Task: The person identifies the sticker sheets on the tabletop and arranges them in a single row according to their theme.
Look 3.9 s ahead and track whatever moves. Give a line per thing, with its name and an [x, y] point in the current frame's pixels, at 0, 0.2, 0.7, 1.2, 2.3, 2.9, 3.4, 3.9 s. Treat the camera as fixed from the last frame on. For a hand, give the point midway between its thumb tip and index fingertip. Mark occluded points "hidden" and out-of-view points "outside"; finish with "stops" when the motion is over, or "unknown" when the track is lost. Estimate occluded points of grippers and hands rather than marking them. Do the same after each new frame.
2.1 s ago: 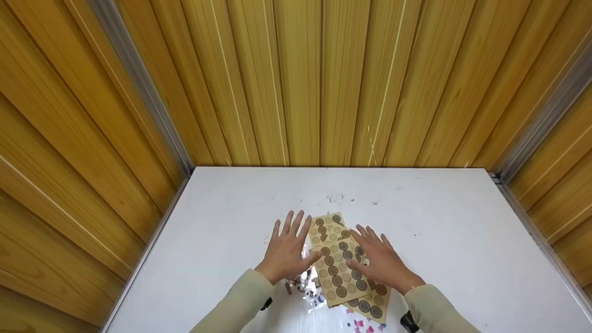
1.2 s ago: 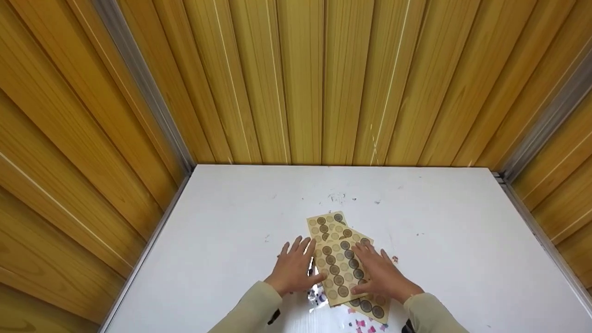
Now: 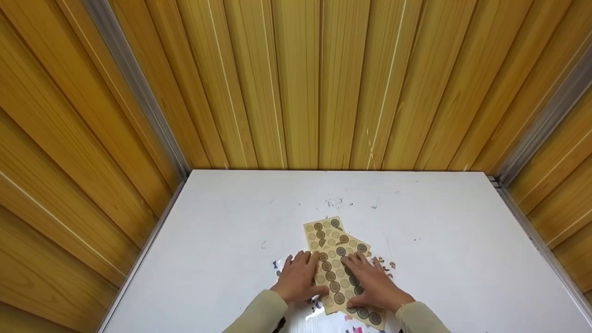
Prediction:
tan sheet of round stickers: [337, 277] [336, 277] [337, 270] [334, 259] [336, 242] [339, 225] [333, 221] [313, 209]
left hand: [329, 273] [329, 269] [330, 261] [324, 246] [321, 228] [319, 229] [320, 230] [303, 217]
right hand: [349, 284] [349, 282] [348, 274] [348, 263] [353, 243] [358, 227] [352, 222] [356, 231]

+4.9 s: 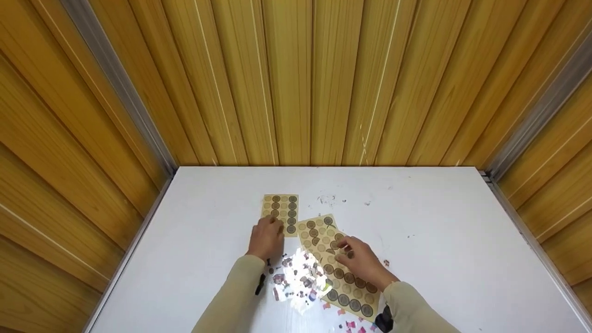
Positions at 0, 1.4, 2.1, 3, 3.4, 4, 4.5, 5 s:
tan sheet of round stickers: [279, 215] [273, 211] [269, 198] [266, 192] stops
tan sheet of round stickers: [352, 289] [352, 289] [352, 289] [350, 284] [349, 283] [343, 278] [342, 255] [345, 239]
left hand: [287, 230] [282, 237] [277, 225] [275, 218] [276, 216] [296, 221] [308, 252] [321, 258]
right hand: [341, 254] [298, 243] [332, 249] [336, 291] [336, 289] [339, 285] [356, 264] [366, 241]

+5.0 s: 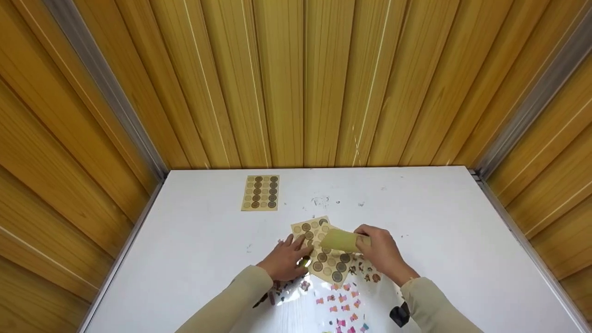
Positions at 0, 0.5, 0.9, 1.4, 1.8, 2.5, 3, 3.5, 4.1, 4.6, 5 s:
tan sheet of round stickers: [340, 240] [343, 235] [338, 231] [331, 229] [326, 224] [326, 223] [319, 216] [312, 204] [309, 198] [300, 197] [298, 199]
left hand: [316, 260] [317, 264] [318, 246] [320, 231] [316, 223] [311, 233] [304, 230] [300, 219] [295, 219] [290, 216] [288, 215]
right hand: [361, 242] [363, 235] [358, 232] [351, 232] [361, 217] [346, 217] [339, 212] [333, 219] [328, 213] [324, 210] [320, 212]

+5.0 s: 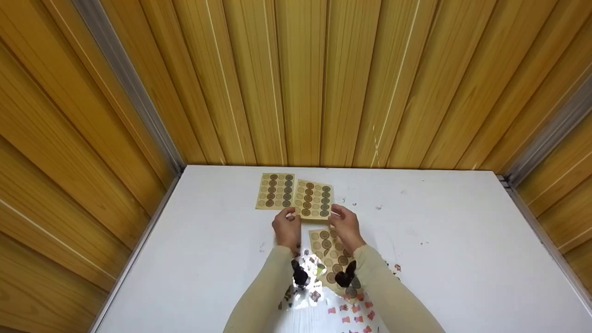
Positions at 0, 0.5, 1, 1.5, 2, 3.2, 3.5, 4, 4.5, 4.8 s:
tan sheet of round stickers: [339, 263] [339, 263] [339, 263] [339, 263] [339, 263] [339, 263] [351, 265] [352, 263] [353, 262] [359, 259]
left hand: [303, 215] [308, 218] [307, 212] [308, 213] [308, 213] [348, 259] [355, 274] [356, 272] [345, 272] [344, 272]
right hand: [336, 214] [334, 210] [331, 210] [331, 210] [333, 208] [356, 232] [362, 242] [367, 249] [369, 248] [377, 239]

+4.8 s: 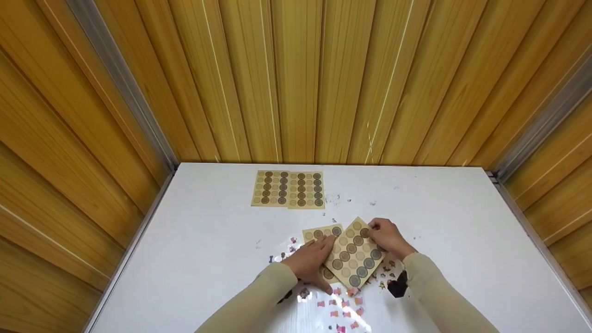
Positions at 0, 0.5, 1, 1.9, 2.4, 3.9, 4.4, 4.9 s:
tan sheet of round stickers: [355, 253] [357, 240] [350, 230] [344, 244] [347, 225] [355, 206] [357, 207] [362, 237]
left hand: [339, 266] [336, 234] [332, 226] [331, 222] [325, 217] [337, 224] [340, 224] [340, 212]
right hand: [372, 235] [379, 225] [376, 227] [361, 236] [368, 227] [374, 221] stops

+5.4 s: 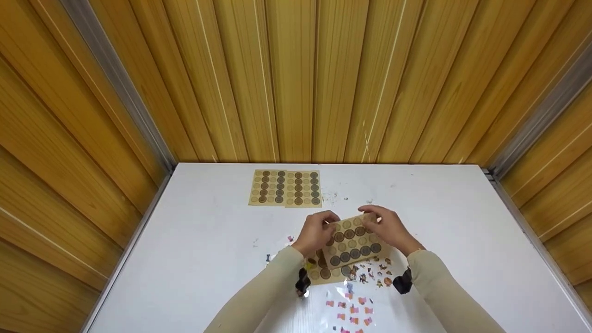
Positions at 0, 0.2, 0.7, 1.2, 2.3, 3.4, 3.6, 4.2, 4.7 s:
tan sheet of round stickers: [354, 240] [348, 226] [345, 211] [352, 206] [344, 199] [339, 189] stops
left hand: [343, 228] [335, 220] [332, 218] [338, 228] [341, 217] [337, 209] [337, 209] [338, 210] [328, 212]
right hand: [366, 218] [378, 207] [368, 220] [376, 214] [357, 213] [353, 204] stops

